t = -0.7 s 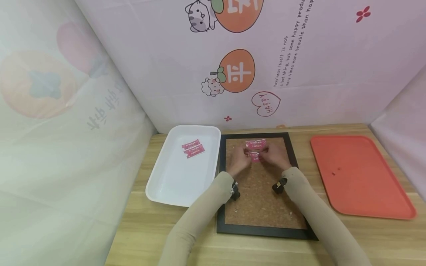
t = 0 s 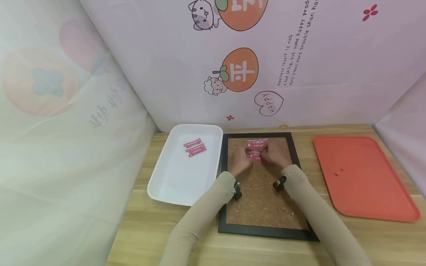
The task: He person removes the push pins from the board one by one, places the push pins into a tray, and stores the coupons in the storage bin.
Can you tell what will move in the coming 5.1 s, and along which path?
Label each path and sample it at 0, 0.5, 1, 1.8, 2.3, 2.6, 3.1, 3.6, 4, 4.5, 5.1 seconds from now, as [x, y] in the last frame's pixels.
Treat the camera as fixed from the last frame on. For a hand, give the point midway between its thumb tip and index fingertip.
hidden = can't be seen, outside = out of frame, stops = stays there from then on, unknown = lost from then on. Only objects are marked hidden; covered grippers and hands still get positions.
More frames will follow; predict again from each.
pink coupon: [257, 156] [257, 156] [256, 156] [257, 157] [258, 156] [257, 157] [259, 158] [259, 153] [257, 147] [242, 139] [219, 137]
small metal push pin: [258, 152] [258, 152] [258, 153] [258, 152] [260, 152] [260, 151] [263, 152] [269, 149] [273, 147] [280, 147] [298, 150]
left hand: [256, 154] [256, 154] [256, 154] [256, 154] [256, 155] [256, 156] [257, 155] [255, 151] [251, 145] [238, 139] [215, 138]
right hand: [266, 154] [266, 154] [265, 154] [265, 154] [265, 152] [265, 152] [268, 152] [273, 150] [278, 147] [287, 147] [302, 150]

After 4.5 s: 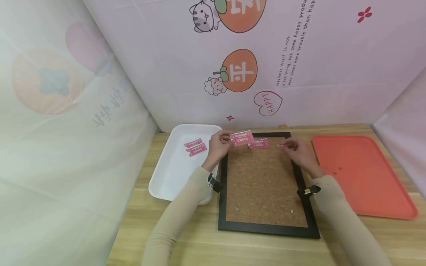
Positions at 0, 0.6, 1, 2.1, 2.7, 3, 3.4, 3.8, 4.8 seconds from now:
pink coupon: [242, 138] [219, 137] [209, 141] [201, 150] [200, 151] [201, 151] [201, 151] [201, 152] hidden
small metal push pin: [279, 146] [297, 149] [306, 151] [325, 163] [329, 169] [329, 169] [329, 169] [334, 172] [334, 172]
left hand: [238, 138] [216, 137] [206, 141] [198, 151] [197, 152] [197, 153] [197, 151] [198, 146] [221, 137]
right hand: [286, 146] [301, 149] [310, 152] [329, 162] [334, 167] [334, 168] [335, 168] [336, 161] [302, 141]

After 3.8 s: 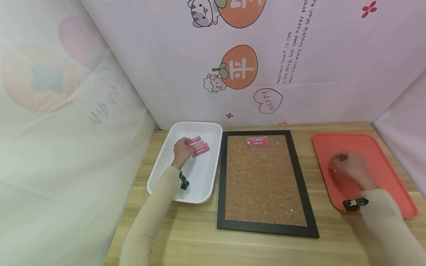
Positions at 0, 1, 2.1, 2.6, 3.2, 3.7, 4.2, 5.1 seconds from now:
left hand: [196, 145] [220, 136] [243, 137] [249, 140] [251, 140] [253, 141] stops
right hand: [337, 160] [303, 140] [277, 138] [269, 139] [266, 139] stops

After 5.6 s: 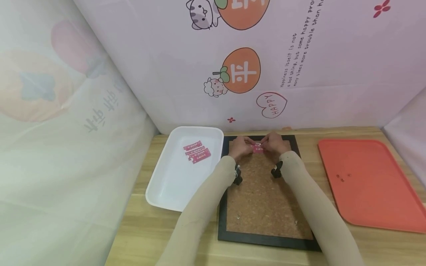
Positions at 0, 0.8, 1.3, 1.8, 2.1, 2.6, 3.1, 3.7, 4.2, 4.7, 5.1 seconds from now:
small metal push pin: [258, 144] [258, 144] [258, 145] [258, 145] [258, 144] [258, 144] [259, 144] [261, 143] [263, 144] [267, 141] [273, 141]
left hand: [258, 147] [258, 148] [258, 147] [258, 148] [257, 148] [258, 148] [258, 148] [258, 148] [257, 147] [255, 144] [251, 139]
right hand: [266, 144] [265, 145] [265, 144] [265, 144] [264, 144] [265, 144] [265, 144] [267, 143] [267, 144] [271, 143] [279, 143]

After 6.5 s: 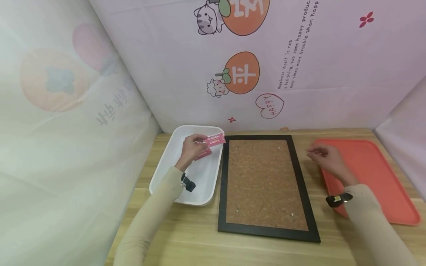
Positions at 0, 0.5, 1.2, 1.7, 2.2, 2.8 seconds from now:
pink coupon: [214, 140] [206, 149] [203, 154] stops
small metal push pin: [308, 151] [321, 157] [334, 168] [338, 174] stops
left hand: [211, 142] [204, 148] [202, 153] [202, 156] stops
right hand: [312, 152] [324, 158] [338, 168] [341, 174] stops

